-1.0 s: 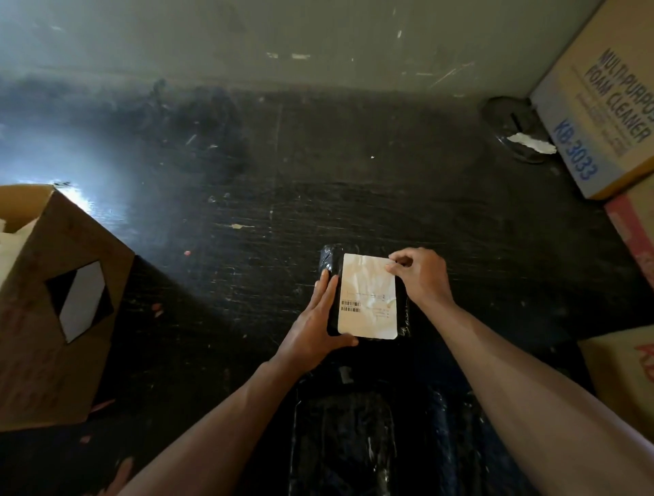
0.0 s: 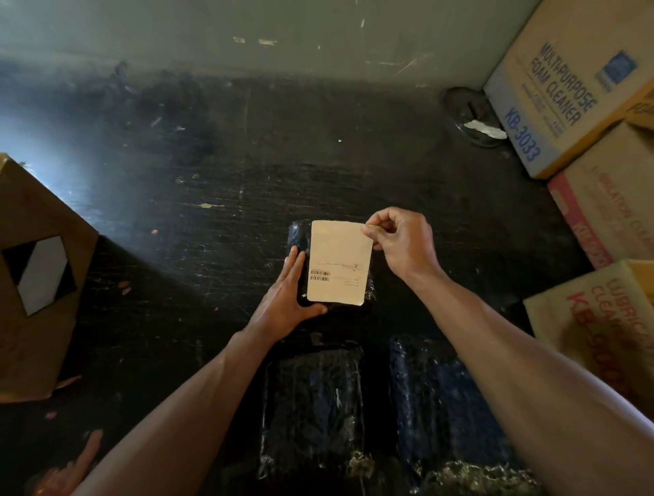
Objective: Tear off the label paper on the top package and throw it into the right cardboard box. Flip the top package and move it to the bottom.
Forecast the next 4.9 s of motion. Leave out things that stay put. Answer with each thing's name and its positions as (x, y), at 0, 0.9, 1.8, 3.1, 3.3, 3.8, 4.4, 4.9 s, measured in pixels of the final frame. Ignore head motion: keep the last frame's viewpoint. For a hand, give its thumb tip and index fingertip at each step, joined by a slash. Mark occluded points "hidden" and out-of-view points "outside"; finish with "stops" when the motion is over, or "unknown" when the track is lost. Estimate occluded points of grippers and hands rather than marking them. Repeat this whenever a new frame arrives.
white paper label: (339, 263) (500, 259) outside outside stops
small black plastic-wrapped package: (329, 265) (329, 265) (329, 265) (329, 265) (329, 265) (331, 261) (326, 299) (319, 417)
left hand: (325, 310)/(300, 248) (420, 295)/(387, 225) outside (395, 287)/(331, 247) (340, 295)/(288, 254) (330, 292)/(293, 234) (323, 341)/(276, 259) (323, 485)/(261, 372)
right hand: (368, 226)/(368, 226) (544, 218)/(546, 214) outside (473, 270)/(485, 241) (384, 273)/(408, 242) (336, 269)/(372, 233) (334, 319)/(384, 259) (333, 454)/(382, 366)

